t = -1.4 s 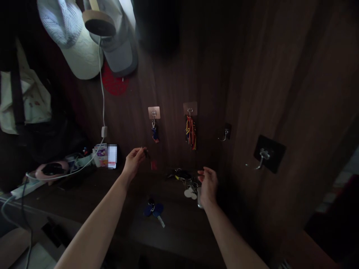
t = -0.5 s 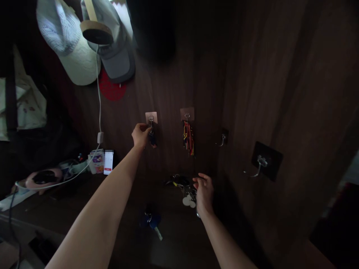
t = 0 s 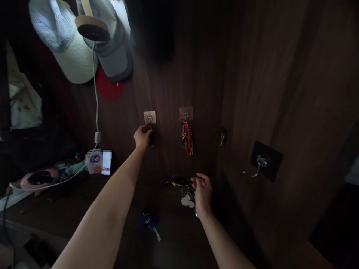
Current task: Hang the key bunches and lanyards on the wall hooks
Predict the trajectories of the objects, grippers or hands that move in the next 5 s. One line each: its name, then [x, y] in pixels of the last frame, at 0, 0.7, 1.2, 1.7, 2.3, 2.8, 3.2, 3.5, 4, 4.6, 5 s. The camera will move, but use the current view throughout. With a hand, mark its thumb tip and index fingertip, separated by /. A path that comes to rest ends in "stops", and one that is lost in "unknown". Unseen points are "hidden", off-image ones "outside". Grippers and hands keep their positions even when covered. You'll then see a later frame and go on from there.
key bunch with blue fobs: [149, 221] [149, 221] [149, 221] [151, 218] [156, 200] [150, 191] [152, 195] [152, 196] [160, 201] [169, 197] [168, 196]
left hand: [151, 131]/[149, 126] [145, 165]/[142, 161] [148, 194]/[149, 191] [147, 220]/[152, 211] [157, 191]/[157, 191] [146, 181]/[146, 182] [145, 181]/[145, 179] [148, 182]/[149, 177] [159, 189]/[162, 181] [162, 191]/[164, 186] [163, 191]/[164, 192]
right hand: [197, 178]/[197, 174] [196, 179]/[196, 175] [196, 180]/[196, 175] [198, 180]/[198, 175] [205, 180]/[206, 175] [204, 180]/[206, 175] [201, 179]/[203, 175] [180, 184]/[177, 182] [162, 195]/[163, 197] [169, 187]/[168, 190] [168, 188]/[166, 191]

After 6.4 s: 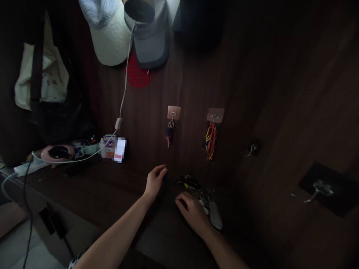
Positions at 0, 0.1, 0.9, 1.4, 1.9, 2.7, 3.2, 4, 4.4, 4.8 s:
key bunch with blue fobs: [164, 178] [164, 175] [165, 140] [171, 129] [171, 132] stops
left hand: [166, 169]/[166, 166] [166, 165]/[165, 163] [164, 135]/[163, 130] [173, 121]/[172, 118] [170, 125]/[171, 122] [168, 172]/[171, 170] [170, 184]/[174, 181] [173, 190]/[174, 180] [171, 190]/[173, 185] [179, 189]/[181, 187]
right hand: [179, 200]/[176, 204] [178, 200]/[176, 205] [175, 198]/[173, 203] [176, 198]/[175, 203] [177, 199]/[174, 202] [178, 205]/[176, 207] [212, 188]/[208, 189] [214, 196]/[209, 187] [204, 192]/[203, 191] [196, 188]/[193, 188]

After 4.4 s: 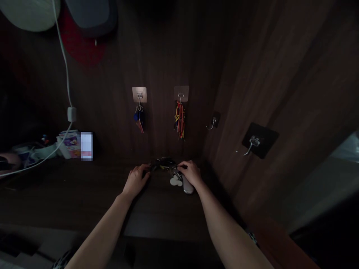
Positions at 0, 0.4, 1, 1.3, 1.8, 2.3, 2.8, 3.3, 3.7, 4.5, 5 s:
small metal key on ring: hidden hidden hidden [157, 169] [158, 172] [173, 160] [199, 134] [203, 134] stops
left hand: [149, 173]/[150, 168] [154, 170]/[157, 168] [156, 170]/[156, 171] [154, 168]/[153, 171] [156, 170]/[155, 172] [147, 165]/[149, 165] [148, 169]/[149, 170] [148, 169]/[149, 170] [148, 169]/[149, 170] [144, 170]/[147, 168] [150, 172]/[154, 168]
right hand: [179, 167]/[178, 167] [170, 165]/[168, 166] [162, 167]/[160, 167] [156, 176]/[159, 166] [157, 171]/[157, 168] [172, 159]/[172, 157] [199, 130]/[201, 132] [204, 133]/[206, 135] [205, 139]/[205, 139] [180, 160]/[178, 158] [169, 169]/[164, 160]

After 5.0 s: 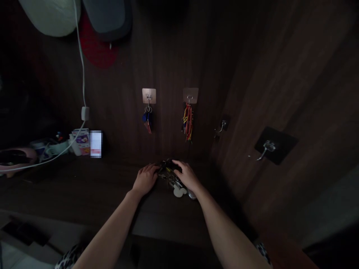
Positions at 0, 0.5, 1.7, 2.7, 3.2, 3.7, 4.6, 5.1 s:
small dark key bunch: hidden [162, 172] [161, 170] [163, 168] [162, 168] [160, 170] [195, 151] [212, 136]
left hand: [156, 173]/[160, 169] [149, 170]/[153, 165] [159, 168]/[161, 167] [161, 169]/[161, 173] [159, 167]/[161, 167] [157, 166]/[158, 167] [157, 174]/[160, 173] [158, 175]/[161, 174]
right hand: [176, 170]/[171, 161] [176, 170]/[171, 164] [163, 170]/[161, 173] [167, 164]/[168, 165] [164, 167]/[164, 169] [161, 170]/[162, 170] [197, 148]/[200, 147] [212, 132]/[213, 131]

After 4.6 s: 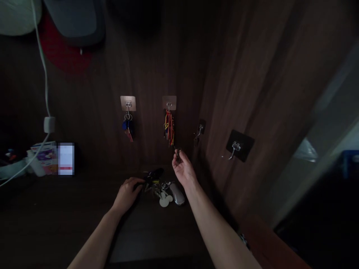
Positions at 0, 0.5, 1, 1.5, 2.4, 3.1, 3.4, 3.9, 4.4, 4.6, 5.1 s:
small dark key bunch: [177, 156] [191, 140] [194, 139] [194, 142] stops
key with yellow tag: [156, 182] [156, 182] [156, 182] [156, 182] [156, 182] [154, 184] [154, 184] [150, 180] [148, 182] stops
black-headed key: [145, 184] [145, 184] [145, 184] [145, 184] [143, 181] [129, 177] stops
left hand: [141, 185]/[145, 183] [142, 185]/[145, 184] [142, 185]/[145, 184] [140, 185]/[143, 183] [142, 182]/[145, 179] [130, 183]/[128, 179] [132, 181]/[134, 178] [142, 182]/[147, 180] [141, 178]/[142, 179] stops
right hand: [179, 153]/[181, 151] [192, 136]/[192, 135] [192, 144]/[193, 144] [172, 165]/[174, 163] [162, 180]/[158, 180] [161, 183]/[155, 183] [155, 185]/[157, 185] [154, 181]/[152, 179] [155, 181]/[153, 178] [153, 178]/[150, 177] [146, 182]/[145, 178]

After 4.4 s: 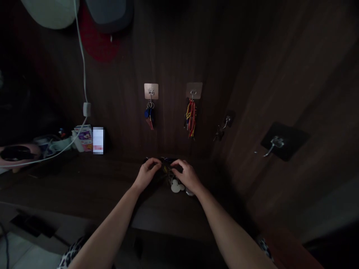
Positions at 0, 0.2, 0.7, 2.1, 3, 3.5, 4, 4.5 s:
key with yellow tag: [166, 169] [167, 170] [166, 168] [201, 152] [215, 130] [217, 134] stops
left hand: [160, 164]/[161, 165] [161, 163]/[161, 165] [162, 164]/[162, 164] [156, 170]/[159, 170] [156, 170]/[159, 170] [157, 170]/[159, 170] [157, 169]/[159, 170] [152, 166]/[156, 164]
right hand: [173, 169]/[171, 166] [172, 166]/[169, 164] [165, 168]/[164, 164] [202, 147]/[202, 148] [218, 128]/[217, 129] [218, 134]/[218, 135] [208, 148]/[211, 149] [192, 161]/[193, 162]

